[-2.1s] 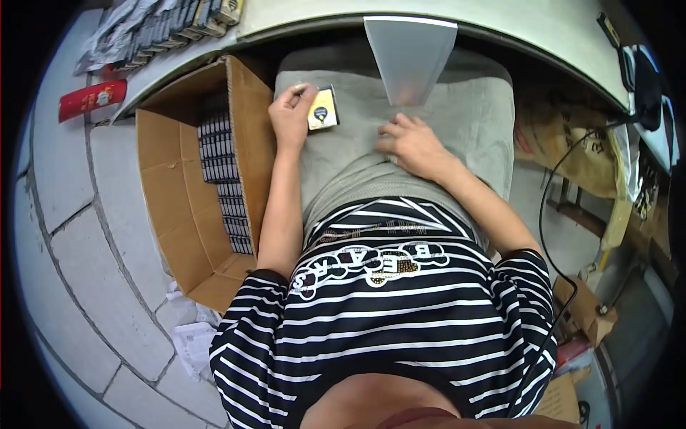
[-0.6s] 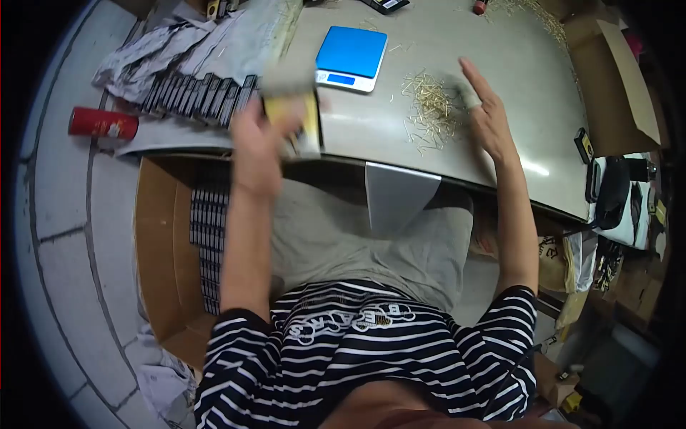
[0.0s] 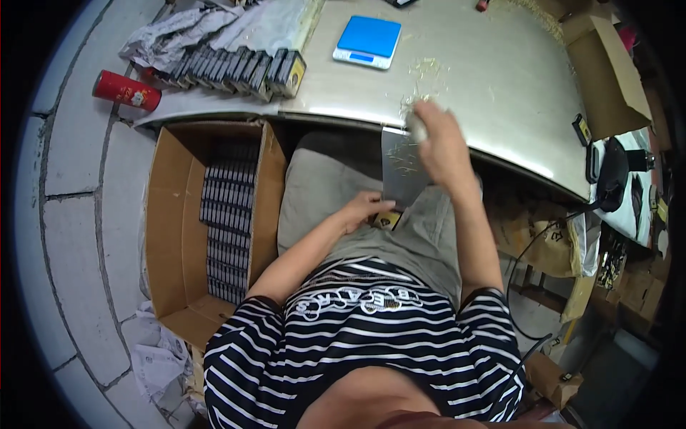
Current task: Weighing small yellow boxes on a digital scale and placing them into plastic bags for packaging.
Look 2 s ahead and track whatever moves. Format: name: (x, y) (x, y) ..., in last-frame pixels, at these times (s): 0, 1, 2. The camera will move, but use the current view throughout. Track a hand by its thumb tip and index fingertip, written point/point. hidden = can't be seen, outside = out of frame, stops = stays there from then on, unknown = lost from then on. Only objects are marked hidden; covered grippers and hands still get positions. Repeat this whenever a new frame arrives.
left hand: (392, 208)/(395, 205) (389, 223)/(396, 210) (394, 202)/(399, 153)
right hand: (415, 120)/(417, 100) (404, 211)/(393, 198) (397, 202)/(387, 193)

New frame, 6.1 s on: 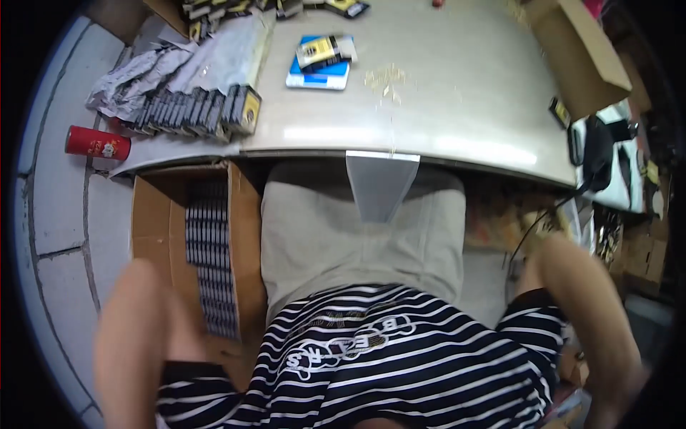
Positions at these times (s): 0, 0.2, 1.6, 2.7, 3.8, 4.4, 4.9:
small yellow and black box: (320, 53) (320, 53) (320, 53) (365, 84) (393, 241) (365, 227) (380, 230)

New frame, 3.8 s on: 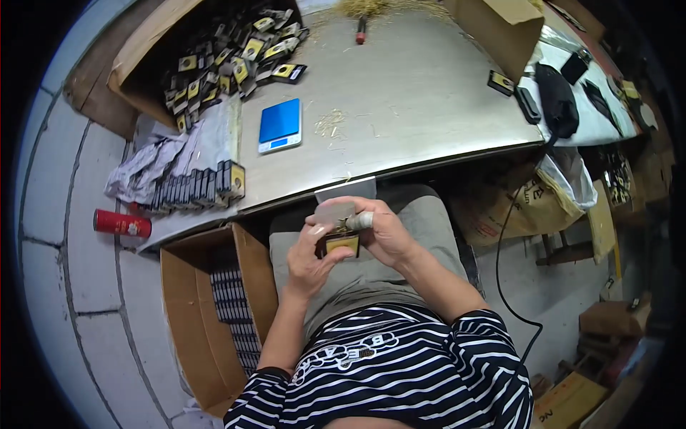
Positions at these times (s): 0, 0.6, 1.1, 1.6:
small yellow and black box: (341, 243) (323, 242) (339, 243) (333, 216)
left hand: (351, 251)/(327, 222) (337, 243)/(315, 221) (346, 244)/(305, 204) (333, 206)/(322, 192)
right hand: (350, 206)/(321, 206) (325, 219)/(317, 213) (342, 221)/(339, 217) (346, 208)/(339, 187)

